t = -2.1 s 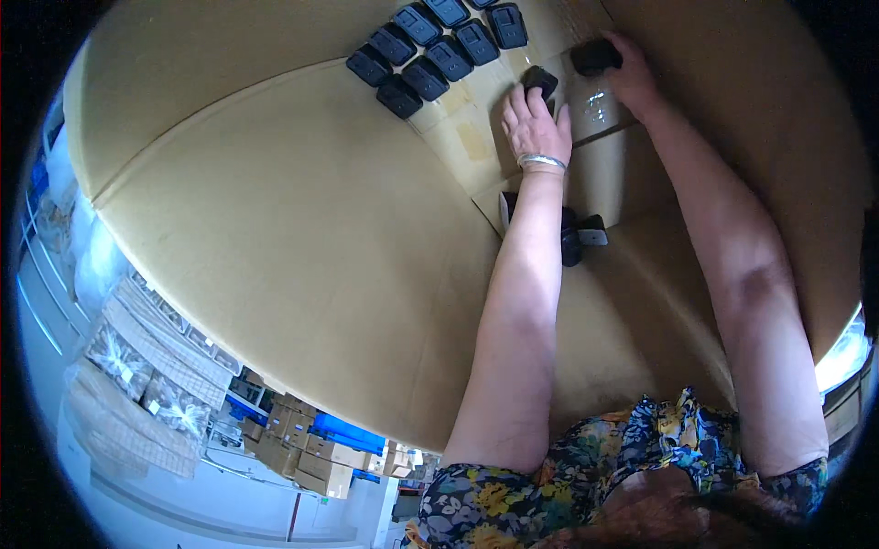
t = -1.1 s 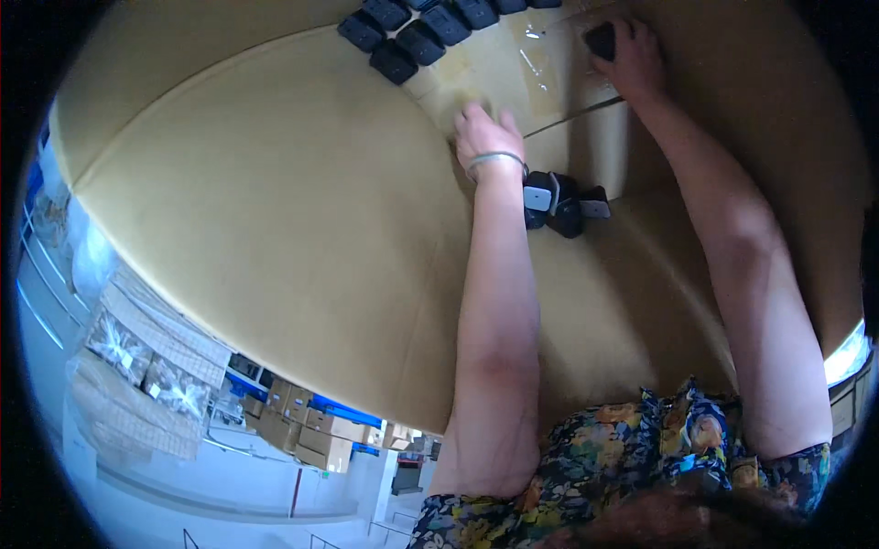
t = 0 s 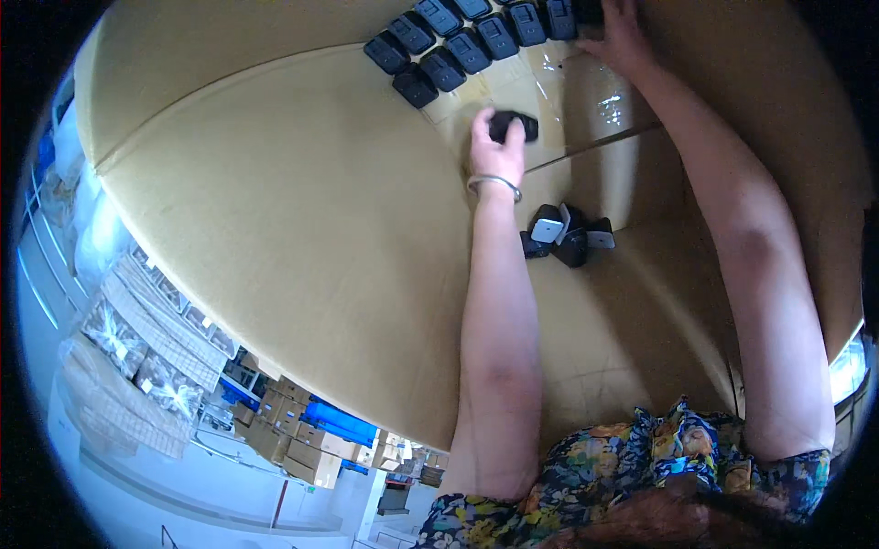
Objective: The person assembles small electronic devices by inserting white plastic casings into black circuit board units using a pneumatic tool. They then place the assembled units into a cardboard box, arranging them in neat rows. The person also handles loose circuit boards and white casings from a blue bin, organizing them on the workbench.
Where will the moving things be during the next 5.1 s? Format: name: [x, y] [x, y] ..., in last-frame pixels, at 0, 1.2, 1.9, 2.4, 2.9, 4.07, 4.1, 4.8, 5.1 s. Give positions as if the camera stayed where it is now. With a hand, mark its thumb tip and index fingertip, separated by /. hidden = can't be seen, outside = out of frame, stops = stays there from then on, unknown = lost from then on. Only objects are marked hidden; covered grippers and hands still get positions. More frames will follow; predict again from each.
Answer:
black device with white cover: [589, 11] hidden [563, 28] stops
black device with white cover: [514, 128] [454, 110] [446, 117] stops
black device with white cover: [547, 225] [543, 231] [554, 189] [534, 141] [468, 98] stops
black device with white cover: [570, 221] [570, 221] [570, 221] [570, 221] [564, 222] [579, 158] [578, 155] [561, 94] [510, 87]
black device with white cover: [571, 247] [571, 247] [571, 247] [571, 247] [571, 247] [580, 184] [579, 182] [600, 115] [595, 117]
left hand: [517, 125]/[492, 115] [475, 125]/[462, 132] [549, 181]/[543, 179] [534, 136]/[516, 117] [489, 103]/[447, 94] [569, 138]/[557, 129] [566, 135]/[556, 130] [571, 116]/[548, 81] [534, 92]/[502, 101]
right hand: [581, 39]/outside [554, 237]/[540, 209] [562, 177]/[562, 175] [547, 145]/[545, 124] [574, 217]/[572, 195] [573, 194]/[590, 145] [574, 193]/[590, 142] [608, 98]/[600, 83] [605, 100]/[593, 88]

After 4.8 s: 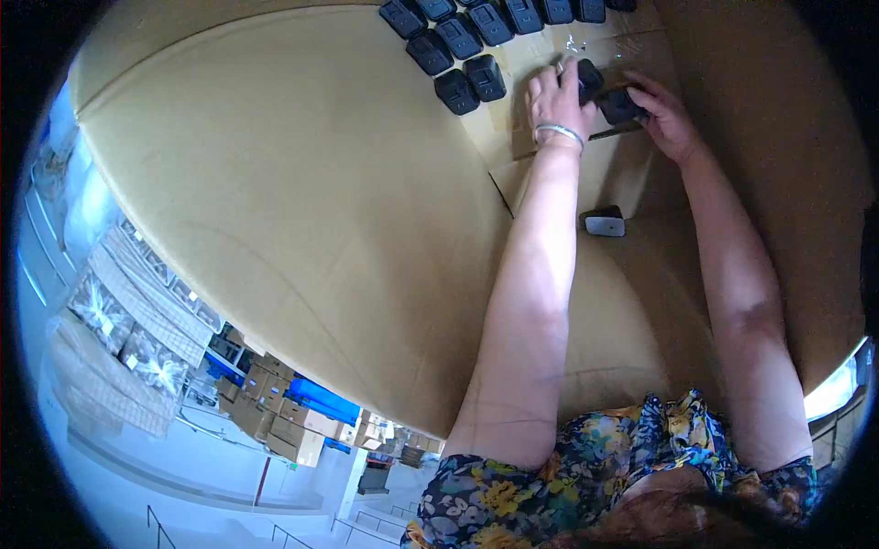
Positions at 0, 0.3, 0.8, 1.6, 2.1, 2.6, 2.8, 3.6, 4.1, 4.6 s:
black device with white cover: [582, 80] [531, 67] [520, 67] stops
black device with white cover: [622, 106] [617, 107] [591, 82] [555, 58] stops
black device with white cover: [604, 222] [604, 222] [604, 222] [604, 222] [602, 224] [627, 147] [653, 69] [581, 52] stops
black device with white cover: [546, 229] [546, 229] [546, 229] [546, 229] [531, 231] [580, 169] [629, 97] [622, 102] [649, 75] [618, 36]
left hand: [590, 104]/[571, 66] [555, 74]/[521, 80] [594, 90]/[561, 62] [561, 96]/[549, 89] [551, 231]/[524, 212] [584, 171]/[558, 165] [612, 82]/[602, 100] [591, 101]/[597, 103] [587, 70]/[597, 86] [602, 122]/[605, 124]
right hand: [631, 90]/[622, 74] [627, 92]/[615, 79] [604, 74]/[594, 70] [582, 85]/[575, 62] [612, 240]/[614, 213] [615, 157]/[630, 133] [624, 67]/[646, 55] [615, 65]/[611, 46] [616, 92]/[634, 60] [603, 57]/[617, 39]

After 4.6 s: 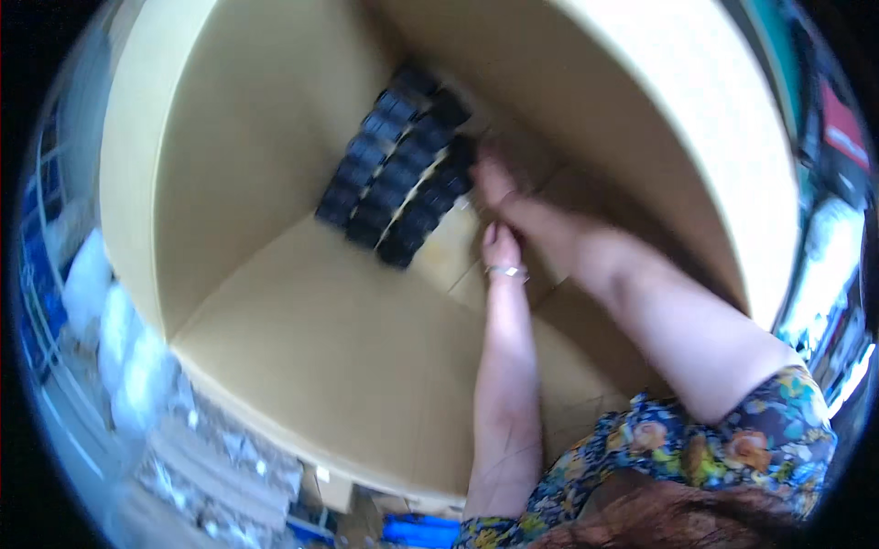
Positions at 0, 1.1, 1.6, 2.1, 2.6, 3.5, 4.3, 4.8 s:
black device with white cover: [463, 152] hidden hidden hidden hidden [508, 71] stops
black device with white cover: hidden [797, 318] [830, 299] [828, 255] [855, 290] [596, 256] [536, 325] [499, 299]
black device with white cover: hidden [814, 262] [814, 262] [806, 241] [831, 257] [602, 235] [571, 283] [548, 316]
black device with white cover: hidden [808, 310] [795, 300] [795, 304] [848, 298] [624, 189] [671, 194] [637, 154]
black device with white cover: hidden [803, 335] [792, 317] [790, 320] [835, 313] [655, 164] [575, 46] [535, 41]
left hand: [501, 216]/[507, 214] [769, 332]/[794, 302] [805, 291]/[823, 271] [800, 257]/[807, 225] [831, 300]/[837, 242] [619, 237]/[568, 212] [592, 50]/[543, 53] [546, 82]/[504, 89]
right hand: [474, 166]/[477, 143] [798, 327]/[811, 341] [786, 300]/[796, 307] [787, 302]/[791, 309] [842, 329]/[839, 281] [646, 219]/[635, 165] [625, 79]/[616, 88] [625, 162]/[622, 131]

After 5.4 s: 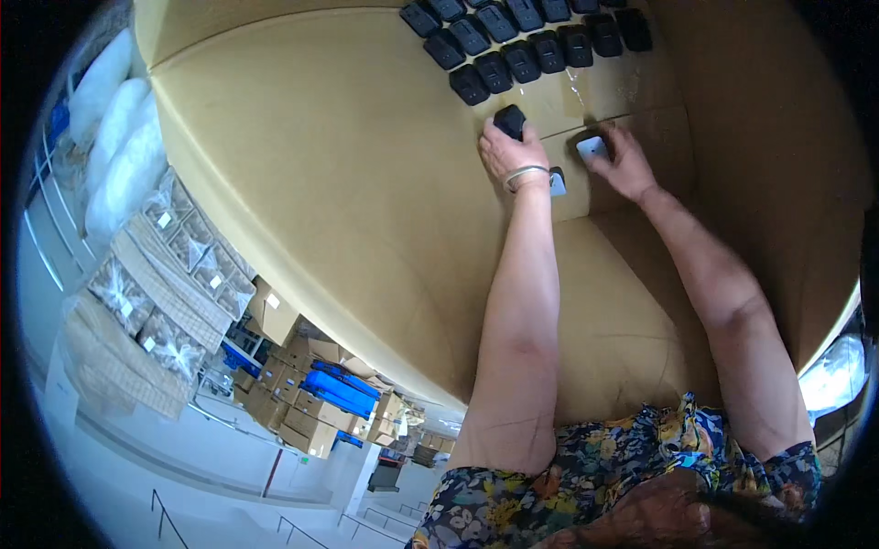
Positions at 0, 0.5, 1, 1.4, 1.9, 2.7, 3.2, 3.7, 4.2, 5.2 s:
black device with white cover: [510, 122] [488, 112] [486, 122] [486, 122] [486, 122] [486, 122] hidden hidden hidden hidden
black device with white cover: [555, 181] [555, 181] [560, 184] [565, 186] [562, 125] [542, 117] hidden hidden hidden hidden
black device with white cover: [593, 150] [579, 141] [542, 119] [511, 112] [512, 118] [512, 118] hidden hidden hidden hidden
flat cardboard sheet: [688, 392] [688, 392] [688, 392] [688, 392] [688, 392] [688, 392] [688, 392] [688, 392] [678, 375] [702, 357]
black housing with green circuit board: hidden hidden hidden hidden hidden hidden hidden [752, 515] [752, 515] [780, 474]
black housing with green circuit board: hidden hidden hidden hidden hidden hidden hidden [752, 512] [752, 512] [777, 470]
black housing with green circuit board: hidden hidden hidden hidden hidden hidden hidden [746, 513] [746, 513] [766, 465]
black housing with green circuit board: hidden hidden hidden hidden hidden hidden hidden [742, 511] [742, 511] [762, 466]
black housing with green circuit board: hidden hidden hidden hidden hidden hidden hidden [729, 510] [729, 510] [741, 465]
black housing with green circuit board: hidden hidden hidden hidden hidden hidden hidden hidden [674, 434] [704, 428]
left hand: [529, 122]/[497, 119] [522, 120]/[497, 119] [552, 122]/[529, 104] [535, 117]/[491, 109] [557, 123]/[547, 113] [551, 121]/[563, 121] unknown
right hand: [597, 150]/[602, 121] [579, 146]/[576, 117] [547, 127]/[547, 115] [568, 187]/[560, 164] [567, 140]/[571, 131] [568, 153]/[569, 153] [736, 440]/[742, 435] [573, 399]/[557, 396] [609, 404]/[609, 394] [631, 414]/[631, 404]

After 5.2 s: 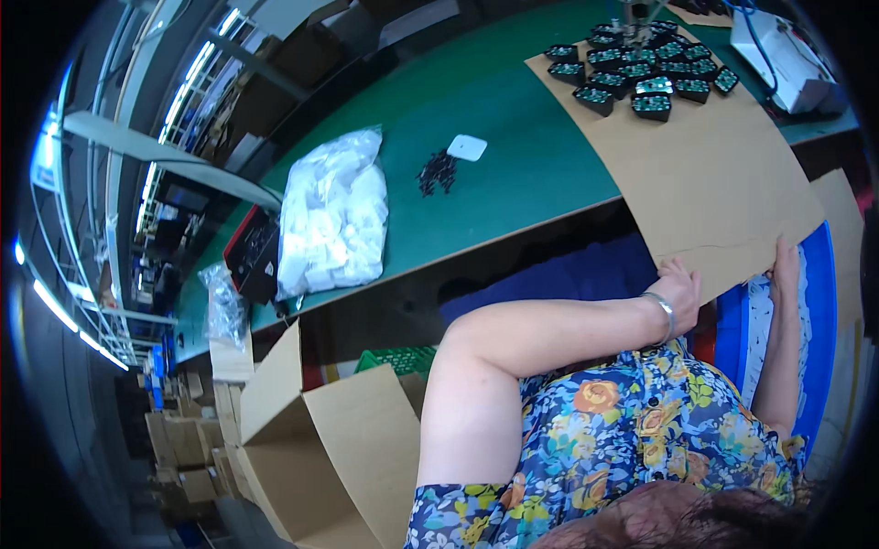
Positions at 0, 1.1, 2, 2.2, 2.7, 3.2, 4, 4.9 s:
flat cardboard sheet: [687, 172] [670, 179] [696, 192] [705, 194] [696, 206] [713, 209] [725, 212] [729, 224]
black housing with green circuit board: [562, 54] [520, 103] [536, 142] [547, 135] [534, 141] [527, 133] [517, 124] [517, 124]
black housing with green circuit board: [567, 73] [532, 126] [555, 176] [556, 165] [529, 177] [531, 191] [516, 186] [516, 186]
black housing with green circuit board: [593, 99] [565, 154] [608, 186] [603, 180] [570, 179] [566, 170] [555, 147] [555, 147]
black housing with green circuit board: [607, 82] [572, 128] [612, 157] [611, 157] [577, 155] [569, 140] [559, 114] [559, 114]
black housing with green circuit board: [652, 106] [618, 146] [656, 185] [653, 182] [624, 176] [605, 174] [584, 172] [550, 202]
black housing with green circuit board: [692, 89] [649, 106] [688, 150] [696, 155] [712, 163] [730, 175] [726, 177] hidden
black housing with green circuit board: [725, 80] [677, 81] [708, 113] [715, 115] [729, 122] [742, 130] [740, 131] [742, 149]
left hand: [682, 302]/[693, 270] [681, 271]/[685, 254] [716, 240]/[713, 210] [708, 228]/[699, 198] [687, 217]/[676, 188] [667, 213]/[660, 189] [727, 248]/[740, 217] [722, 174]/[717, 157]
right hand: [782, 233]/[775, 239] [752, 250]/[744, 236] [793, 286]/[787, 276] [798, 291]/[793, 281] [808, 295]/[801, 283] [821, 299]/[812, 291] [820, 302]/[812, 291] [824, 328]/[819, 317]

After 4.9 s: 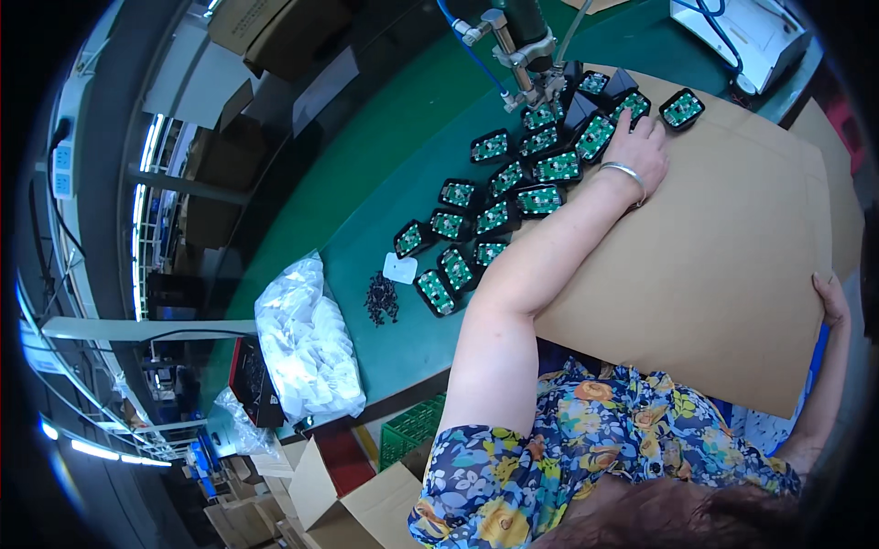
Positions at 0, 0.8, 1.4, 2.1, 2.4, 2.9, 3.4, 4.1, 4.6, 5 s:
flat cardboard sheet: [680, 236] [742, 210] [773, 233] [763, 217] [786, 207] [800, 289] [841, 315] hidden [815, 140] [815, 140]
black housing with green circuit board: [492, 254] hidden hidden [448, 255] stops
black housing with green circuit board: [681, 108] [701, 117] [677, 102] [644, 85] [638, 82] stops
left hand: [664, 161]/[656, 140] [645, 170]/[650, 153] [728, 153]/[737, 127] [660, 105]/[662, 95] [658, 102]/[659, 93] [665, 112]/[671, 81] [703, 176]/[718, 154] [708, 255]/[717, 234] [656, 246]/[660, 225] [648, 248]/[650, 227]
right hand: [815, 274]/[807, 258] [830, 276]/[821, 261] [826, 288]/[819, 266] [829, 302]/[823, 282] [837, 312]/[832, 295] [838, 385]/[839, 368] [814, 452]/[816, 439] [836, 226]/[833, 222] unknown

